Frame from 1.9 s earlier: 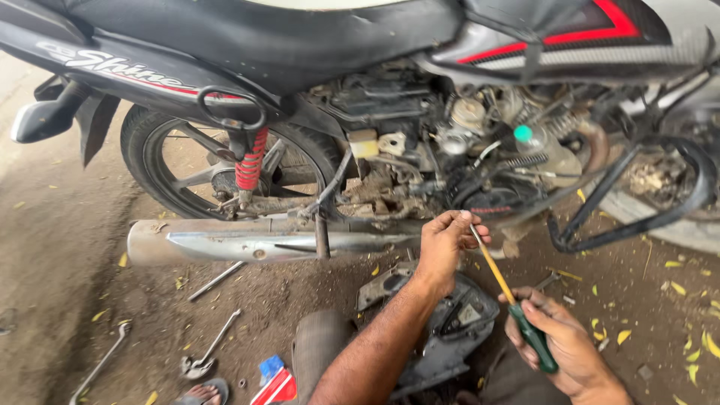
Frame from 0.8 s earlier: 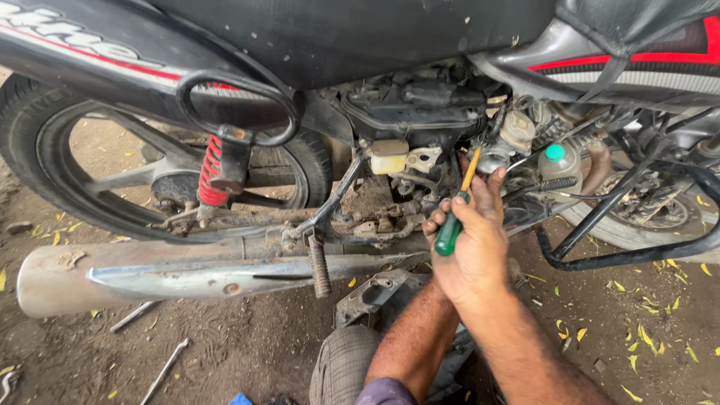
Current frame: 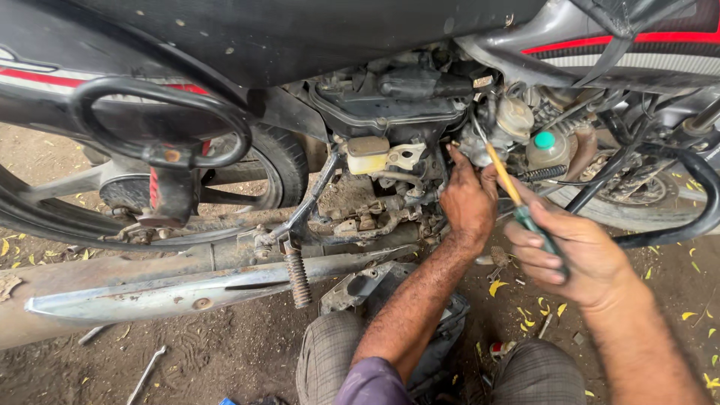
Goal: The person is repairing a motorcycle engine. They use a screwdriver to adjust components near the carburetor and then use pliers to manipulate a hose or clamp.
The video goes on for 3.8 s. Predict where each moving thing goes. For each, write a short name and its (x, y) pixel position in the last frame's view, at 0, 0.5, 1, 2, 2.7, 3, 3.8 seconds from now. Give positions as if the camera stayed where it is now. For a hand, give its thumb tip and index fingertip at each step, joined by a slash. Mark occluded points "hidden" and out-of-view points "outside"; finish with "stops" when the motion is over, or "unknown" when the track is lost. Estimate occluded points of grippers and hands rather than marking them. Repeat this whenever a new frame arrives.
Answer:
screwdriver with green handle and yellow shaft: (519, 205) (479, 225) (461, 209) (503, 215) (507, 208) (495, 209) (510, 207)
left hand: (497, 166)/(449, 146) (510, 169)/(456, 151) (505, 164)/(450, 152) (502, 164)/(446, 146) (490, 157)/(462, 148) (484, 158)/(464, 151) (470, 160)/(424, 153)
right hand: (539, 207)/(504, 179) (493, 228)/(460, 224) (471, 211)/(447, 205) (502, 223)/(487, 226) (495, 224)/(488, 217) (489, 217)/(479, 219) (506, 223)/(515, 199)

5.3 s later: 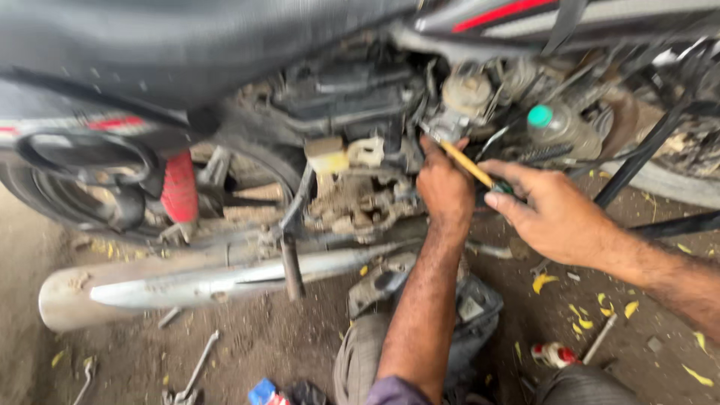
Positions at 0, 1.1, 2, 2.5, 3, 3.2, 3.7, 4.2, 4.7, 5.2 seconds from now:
screwdriver with green handle and yellow shaft: (491, 183) (492, 155) (494, 170) (489, 168) (498, 160) (500, 155) (501, 149) (496, 156) (472, 196) (425, 204)
silver carburetor: (460, 106) (459, 105) (446, 110) (443, 114) (452, 106) (455, 100) (455, 100) (461, 99) (455, 105) (459, 111)
left hand: (452, 154)/(430, 137) (452, 139)/(418, 130) (445, 142)/(417, 130) (436, 141)/(411, 129) (442, 140)/(418, 127) (444, 139)/(418, 126) (449, 133)/(418, 121) (447, 136)/(420, 124) (449, 137)/(420, 122) (461, 140)/(419, 126)
right hand: (487, 200)/(481, 164) (516, 188)/(490, 147) (530, 206)/(490, 153) (525, 200)/(482, 156) (521, 184)/(488, 154) (529, 189)/(494, 151) (538, 168)/(497, 148) (520, 186)/(486, 156) (474, 208)/(464, 179) (419, 203)/(416, 198)

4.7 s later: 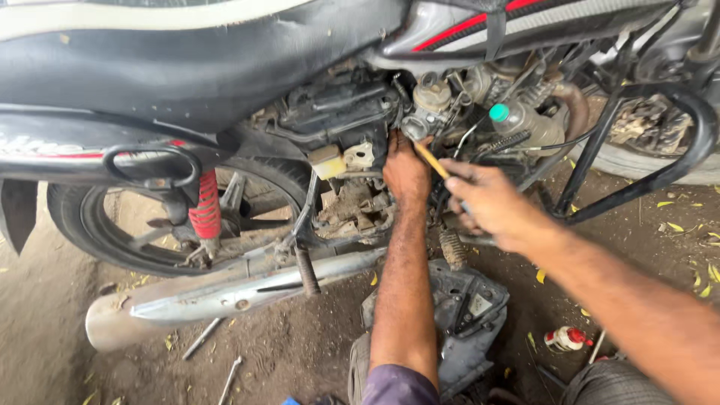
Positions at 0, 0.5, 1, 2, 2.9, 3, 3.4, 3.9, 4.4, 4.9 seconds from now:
screwdriver with green handle and yellow shaft: (448, 178) (407, 187) (456, 181) (463, 132) (478, 117) (466, 116) (461, 113) (461, 108) (461, 114) (460, 124)
left hand: (425, 135)/(400, 126) (434, 135)/(399, 129) (431, 141)/(402, 129) (432, 131)/(399, 129) (433, 134)/(403, 133) (433, 126)/(405, 112) (417, 102)/(382, 71) (408, 98)/(402, 85) (423, 125)/(404, 107) (432, 130)/(422, 138)
right hand: (450, 186)/(440, 165) (402, 186)/(400, 184) (449, 192)/(442, 177) (492, 142)/(451, 131) (453, 131)/(457, 82) (439, 134)/(451, 83) (439, 126)/(451, 79) (438, 128)/(439, 81) (441, 133)/(442, 85) (449, 140)/(439, 91)

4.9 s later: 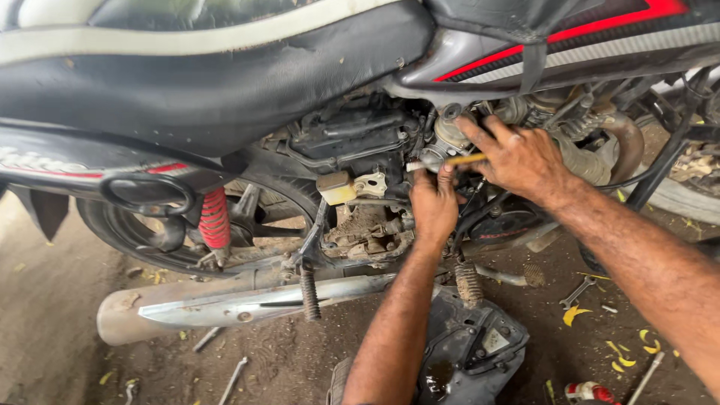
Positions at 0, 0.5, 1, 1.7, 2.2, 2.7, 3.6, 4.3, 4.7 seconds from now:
screwdriver with green handle and yellow shaft: (484, 156) (487, 147) (525, 146) (490, 137) (483, 138) (496, 144) (456, 150) (473, 156) (443, 169)
silver carburetor: (449, 139) (451, 136) (453, 131) (461, 124) (463, 129) (464, 129) (459, 128) (474, 125) (475, 124)
left hand: (451, 161)/(442, 165) (450, 155)/(444, 161) (453, 156)/(442, 158) (466, 145)/(428, 144) (466, 147)/(429, 146) (467, 148)/(428, 145) (470, 145)/(425, 142) (478, 146)/(431, 144) (482, 143)/(442, 149)
right hand: (470, 171)/(464, 120) (483, 151)/(479, 108) (503, 160)/(519, 145) (510, 145)/(484, 129) (482, 143)/(481, 135) (500, 156)/(479, 135) (474, 168)/(492, 169) (499, 199)/(481, 140) (456, 205)/(462, 161)

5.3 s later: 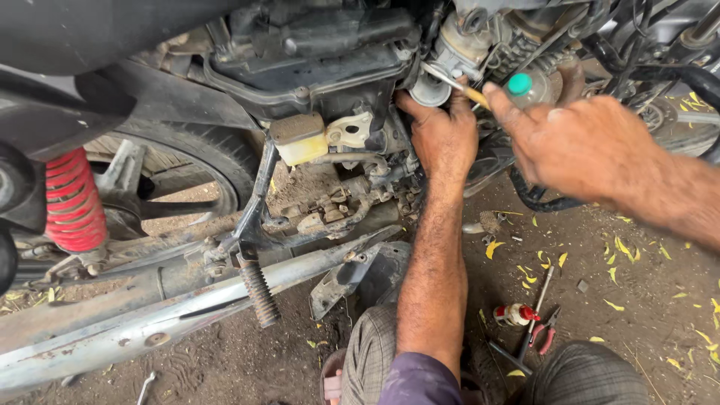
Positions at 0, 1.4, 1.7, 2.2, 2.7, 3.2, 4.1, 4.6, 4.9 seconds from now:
screwdriver with green handle and yellow shaft: (493, 106) (474, 115) (463, 143) (421, 172) (438, 175) (471, 116) (486, 92) (478, 104) (473, 100)
silver carburetor: (453, 60) (427, 63) (428, 69) (438, 62) (439, 73) (440, 71) (432, 60) (423, 61) (429, 54)
left hand: (463, 84)/(402, 87) (434, 92)/(397, 88) (439, 103)/(395, 96) (437, 121)/(411, 121) (443, 106)/(403, 103) (451, 100)/(406, 95) (438, 96)/(388, 85) (434, 80)/(382, 82) (436, 80)/(391, 78)
right hand: (531, 140)/(504, 83) (478, 127)/(479, 115) (457, 149)/(446, 125) (409, 145)/(413, 123) (419, 152)/(413, 131) (465, 121)/(484, 122) (505, 106)/(516, 99) (490, 119)/(503, 113) (497, 113)/(496, 103)

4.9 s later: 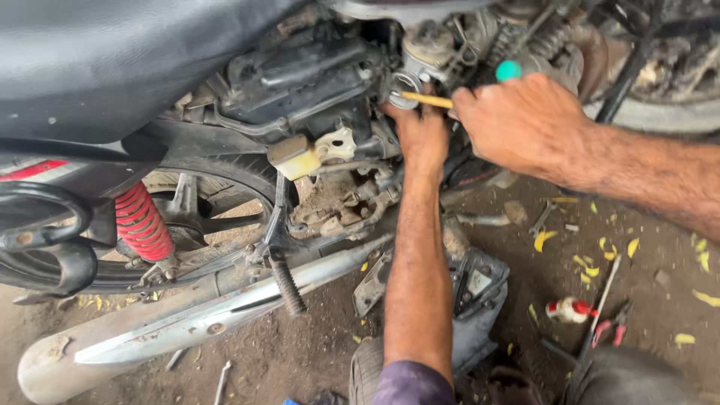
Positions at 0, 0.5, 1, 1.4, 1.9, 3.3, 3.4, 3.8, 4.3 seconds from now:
screwdriver with green handle and yellow shaft: (454, 105) (453, 102) (461, 106) (456, 112) (449, 116) (469, 85) (466, 89) (463, 91) (491, 127)
silver carburetor: (422, 64) (422, 63) (425, 68) (424, 66) (420, 74) (414, 80) stops
left hand: (428, 88)/(393, 91) (428, 88)/(391, 88) (430, 90)/(390, 89) (429, 93)/(392, 100) (423, 100)/(397, 103) (413, 116)/(385, 109) (414, 114)/(384, 114) (420, 103)/(394, 109) (418, 102)/(365, 116)
right hand: (478, 114)/(481, 103) (474, 114)/(481, 105) (486, 112)/(487, 102) (479, 129)/(482, 119) (475, 130)/(474, 120) (448, 102)/(458, 59) (447, 103)/(457, 62) (448, 97)/(461, 65) (468, 142)/(487, 117)

